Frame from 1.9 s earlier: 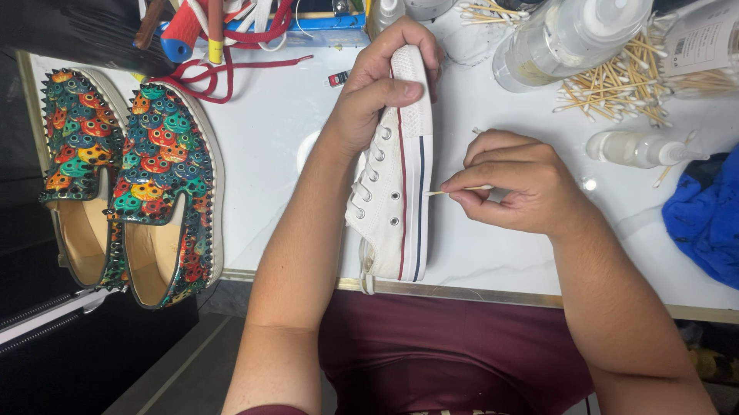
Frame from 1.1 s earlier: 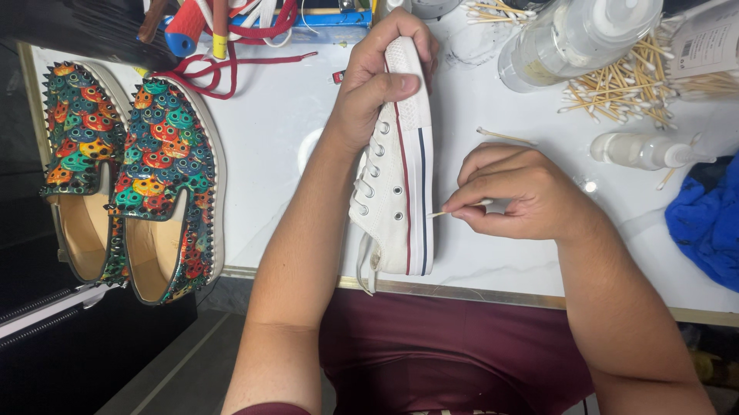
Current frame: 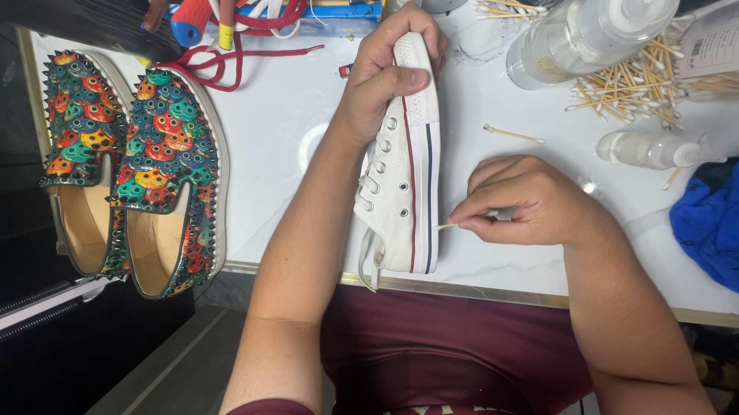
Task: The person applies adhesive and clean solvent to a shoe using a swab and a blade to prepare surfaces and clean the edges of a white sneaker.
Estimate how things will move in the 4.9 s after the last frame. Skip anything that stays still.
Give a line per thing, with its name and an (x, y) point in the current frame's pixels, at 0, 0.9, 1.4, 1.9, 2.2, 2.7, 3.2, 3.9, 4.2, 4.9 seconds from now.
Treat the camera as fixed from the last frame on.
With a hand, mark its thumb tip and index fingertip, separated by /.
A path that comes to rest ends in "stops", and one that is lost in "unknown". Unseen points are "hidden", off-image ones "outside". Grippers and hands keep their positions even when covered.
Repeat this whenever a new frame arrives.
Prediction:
wooden cotton swab: (465, 221) (469, 225) (471, 207) (467, 248) (472, 242) (471, 239) (461, 263) (481, 179) (468, 135) (453, 143)
left hand: (422, 83)/(431, 56) (428, 80)/(436, 55) (426, 76)/(437, 50) (426, 76)/(436, 50) (427, 75)/(438, 52) (428, 73)/(438, 53) (427, 72)/(438, 51) (436, 81)/(445, 58) (433, 82)/(441, 61) (440, 84)/(442, 60)
right hand: (462, 221)/(455, 214) (463, 224)/(457, 219) (457, 213)/(460, 204) (452, 245)/(452, 237) (454, 243)/(454, 236) (454, 244)/(455, 239) (449, 261)/(450, 257) (471, 178)/(474, 171) (456, 135)/(462, 128) (444, 141)/(449, 136)

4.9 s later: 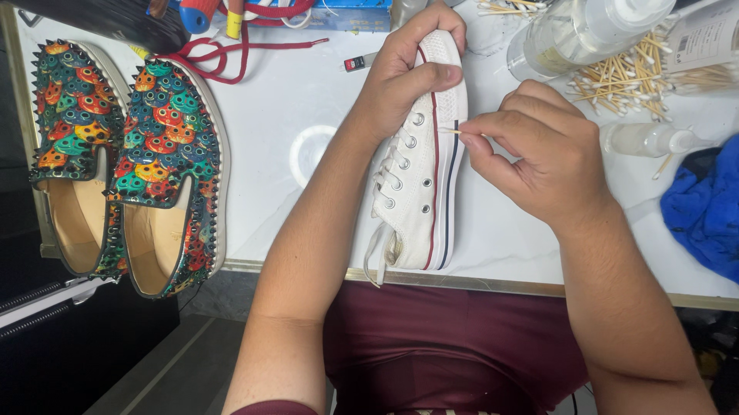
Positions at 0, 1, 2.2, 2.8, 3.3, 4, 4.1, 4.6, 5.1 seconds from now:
wooden cotton swab: (471, 134) (470, 152) (473, 184) (467, 225) (467, 246) (461, 244) (457, 253) (457, 253) (450, 260)
right hand: (462, 132)/(468, 126) (466, 150)/(474, 144) (464, 191)/(468, 183) (461, 232)/(460, 220) (461, 238)/(464, 230) (454, 246)/(461, 240) (454, 251)/(461, 246) (450, 255)/(462, 258) (452, 256)/(461, 258)

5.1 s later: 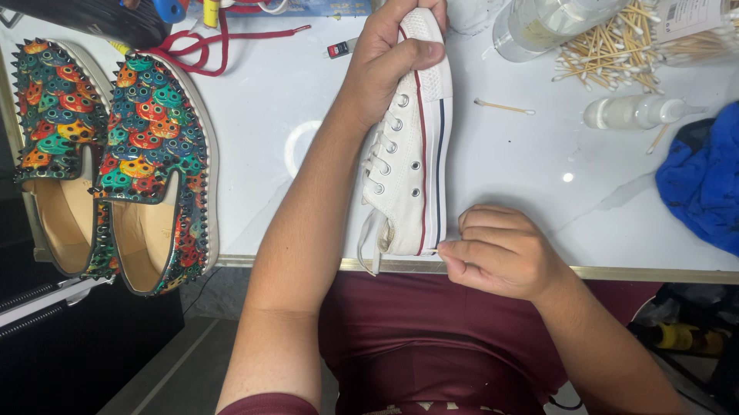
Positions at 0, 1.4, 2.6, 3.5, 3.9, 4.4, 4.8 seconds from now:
white canvas sneaker: (410, 141) (417, 140) (420, 140) (430, 176) (421, 179) (426, 175) (429, 177)
wooden cotton swab: (441, 249) (454, 244) (455, 250) (524, 171) (555, 136) hidden hidden
left hand: (434, 52)/(440, 38) (441, 49)/(444, 35) (439, 51)/(442, 36) (473, 114)/(481, 83) (461, 103)/(477, 80) (469, 106)/(478, 82) (470, 105)/(477, 82)
right hand: (443, 245)/(451, 247) (452, 243)/(463, 245) (453, 246)/(464, 247) (529, 173)/(531, 169) (552, 141)/(569, 137) (667, 35)/(674, 36) (529, 120)/(533, 113)

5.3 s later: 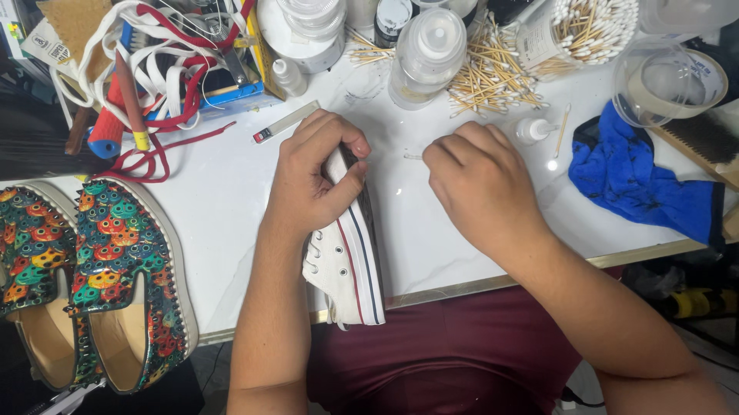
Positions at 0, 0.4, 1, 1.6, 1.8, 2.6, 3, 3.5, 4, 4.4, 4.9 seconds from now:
wooden cotton swab: (425, 158) (444, 145) (475, 125) stops
bunch of cotton swabs: hidden hidden (592, 15) (586, 19) (574, 15) (571, 23) (569, 23) (579, 21) (530, 57) (490, 88) (438, 128)
right hand: (435, 174)/(434, 164) (536, 76)/(538, 69) (563, 32)/(575, 5) (558, 34)/(572, 17) (567, 36)/(571, 20) (558, 38)/(560, 21) (566, 31)/(566, 22) (620, 31)/(627, 41) (678, 28)/(670, 48) (676, 61)/(675, 62) (471, 134)/(475, 122)

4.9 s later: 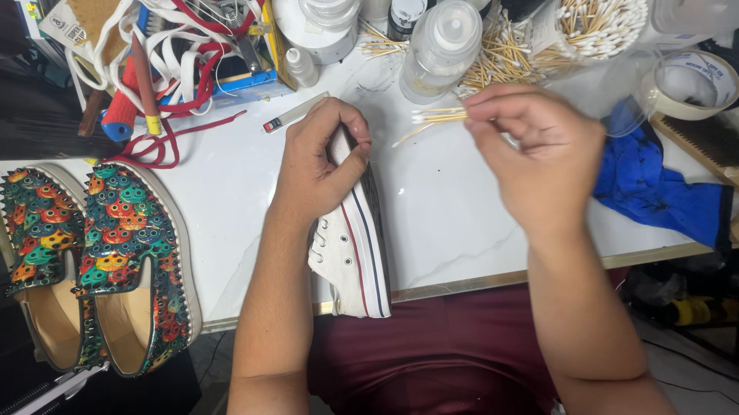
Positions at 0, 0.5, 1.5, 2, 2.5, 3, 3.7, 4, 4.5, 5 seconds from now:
bunch of cotton swabs: (445, 115) (417, 120) (387, 104) (371, 96) (413, 119) stops
wooden cotton swab: hidden hidden hidden hidden (409, 150) (409, 150) (454, 157) (433, 153) (413, 154) (411, 164)
left hand: (362, 151)/(356, 139) (361, 154)/(353, 138) (356, 148)/(349, 135) (359, 147)/(352, 134) (358, 146)/(351, 135) (358, 147)/(352, 136) (362, 150)/(356, 139) (382, 170)/(378, 155) (398, 177)/(390, 160) (393, 175)/(395, 167)
right hand: (478, 121)/(483, 109) (435, 133)/(433, 126) (396, 107)/(398, 104) (387, 104)/(392, 104) (460, 152)/(462, 145) (423, 163)/(431, 114) (441, 160)/(451, 137) (438, 161)/(440, 156) (423, 155)/(431, 150) (504, 150)/(554, 135)

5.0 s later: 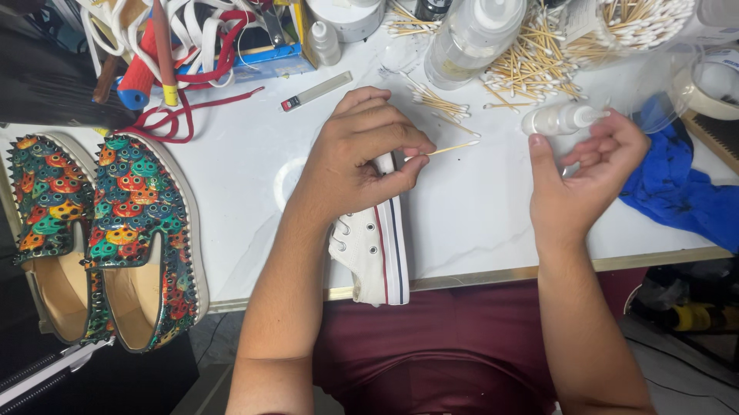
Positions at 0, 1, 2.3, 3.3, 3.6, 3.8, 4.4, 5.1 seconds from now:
wooden cotton swab: (445, 150) (445, 144) (450, 138) (442, 132) (438, 132) (444, 155) (440, 168) (416, 153)
small clear dropper bottle: (559, 120) (534, 165) (547, 151) (552, 131) stops
left hand: (421, 161)/(425, 152) (418, 157)/(420, 153) (414, 152)/(418, 150) (413, 145)/(412, 120) (404, 145)/(405, 113) (372, 119)/(392, 92) (392, 111)/(407, 127) (393, 103)/(403, 142)
right hand: (533, 144)/(589, 131) (526, 170)/(543, 138) (523, 164)/(556, 137) (461, 186)/(464, 162) (442, 138)/(435, 126) (448, 157)/(436, 150) (432, 177)/(430, 162) (415, 159)/(421, 145)

